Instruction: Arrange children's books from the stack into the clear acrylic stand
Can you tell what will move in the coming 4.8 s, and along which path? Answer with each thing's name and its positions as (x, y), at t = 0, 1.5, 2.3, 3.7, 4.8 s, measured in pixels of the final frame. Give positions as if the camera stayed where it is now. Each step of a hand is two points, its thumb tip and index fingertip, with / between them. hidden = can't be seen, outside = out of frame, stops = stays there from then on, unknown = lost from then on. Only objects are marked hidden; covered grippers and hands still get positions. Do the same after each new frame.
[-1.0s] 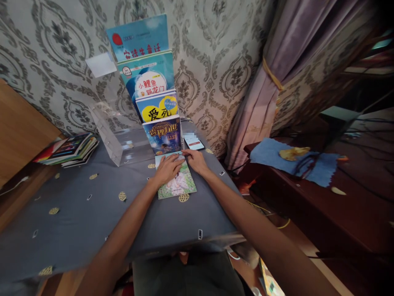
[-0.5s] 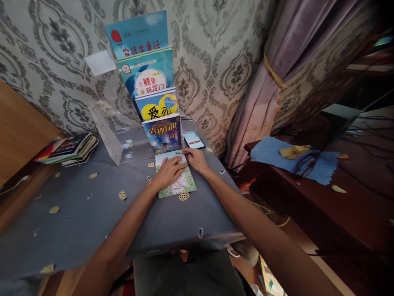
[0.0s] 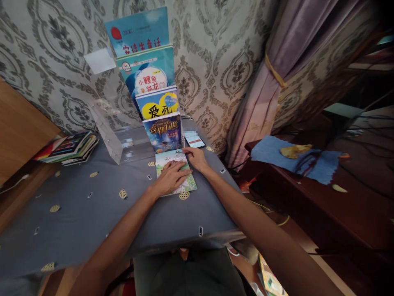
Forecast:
left hand: (185, 176)/(192, 172) (159, 171)/(163, 166) (158, 201)/(167, 196) (181, 159)/(183, 152) (189, 194)/(195, 185)

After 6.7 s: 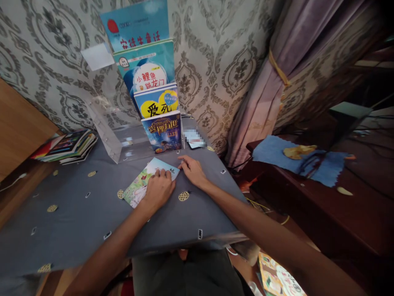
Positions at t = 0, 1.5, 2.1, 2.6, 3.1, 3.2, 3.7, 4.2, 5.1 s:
left hand: (173, 180)/(169, 177) (153, 196)/(160, 185) (150, 208)/(156, 194) (152, 204)/(159, 194) (144, 203)/(159, 194) (144, 203)/(158, 194) (150, 203)/(159, 196) (153, 203)/(158, 198) (138, 183)/(137, 173)
right hand: (182, 162)/(175, 159) (178, 167)/(173, 165) (168, 164)/(162, 161) (165, 167)/(159, 163) (165, 173)/(159, 172) (164, 174)/(158, 172) (161, 197)/(156, 198) (162, 179)/(156, 175) (159, 208)/(155, 176)

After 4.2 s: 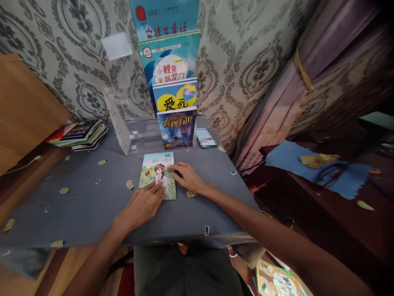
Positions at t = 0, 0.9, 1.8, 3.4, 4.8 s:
light green children's book with a girl on the cover: (158, 175) (157, 176) (157, 175) (164, 163) (180, 158)
left hand: (162, 196)/(166, 191) (147, 176)/(147, 166) (148, 164)/(147, 164) (147, 165)/(155, 166) (164, 154)/(168, 145)
right hand: (172, 174)/(166, 170) (167, 201)/(164, 170) (169, 204)/(164, 171) (183, 171)/(181, 168) unknown

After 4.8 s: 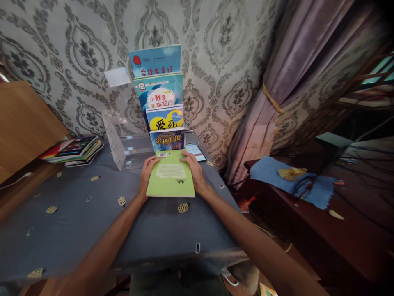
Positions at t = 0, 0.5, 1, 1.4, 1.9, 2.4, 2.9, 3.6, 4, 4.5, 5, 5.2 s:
light green children's book with a girl on the cover: (171, 173) (168, 148) (168, 144) (169, 147) stops
left hand: (156, 169)/(160, 161) (155, 151)/(156, 150) (156, 152)/(155, 153) (156, 152)/(154, 151) (157, 152)/(155, 154) (157, 153)/(156, 154) (157, 153)/(156, 154) (158, 154)/(156, 155) (158, 154)/(155, 155) (158, 155)/(155, 155) (155, 163)/(154, 153) (151, 167)/(152, 158)

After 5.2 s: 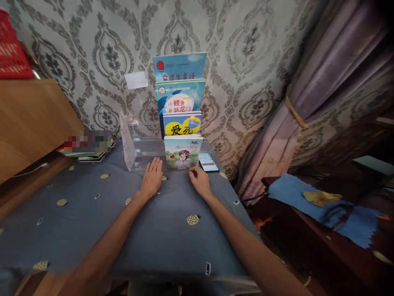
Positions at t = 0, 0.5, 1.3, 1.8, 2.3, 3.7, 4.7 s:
black book with colorful pictures: (91, 141) (91, 141) (91, 141) (91, 141) hidden (109, 192) (119, 198)
left hand: (161, 172)/(163, 162) (137, 168)/(141, 164) (109, 166)/(101, 159) (99, 153)/(95, 147) unknown

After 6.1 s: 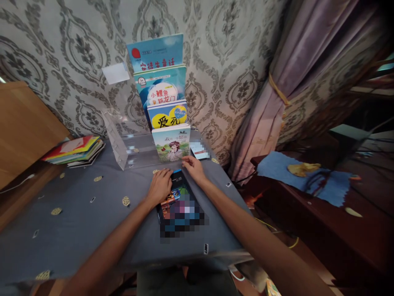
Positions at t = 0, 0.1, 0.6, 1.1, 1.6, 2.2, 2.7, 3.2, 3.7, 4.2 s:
black book with colorful pictures: (177, 200) (180, 199) (183, 197) stops
left hand: (169, 178)/(173, 172) (172, 177)/(177, 171) (162, 174)/(167, 170) (158, 173)/(165, 168) (158, 174)/(166, 169) (160, 174)/(168, 171) (168, 178)/(172, 178) (168, 178)/(172, 178) (169, 180)/(176, 177) (164, 176)/(167, 176)
right hand: (183, 162)/(180, 159) (184, 162)/(181, 160) (185, 171)/(180, 167) (185, 173)/(180, 169) (187, 172)/(181, 169) (186, 171)/(180, 169) (175, 181)/(168, 173) (186, 171)/(183, 171) stops

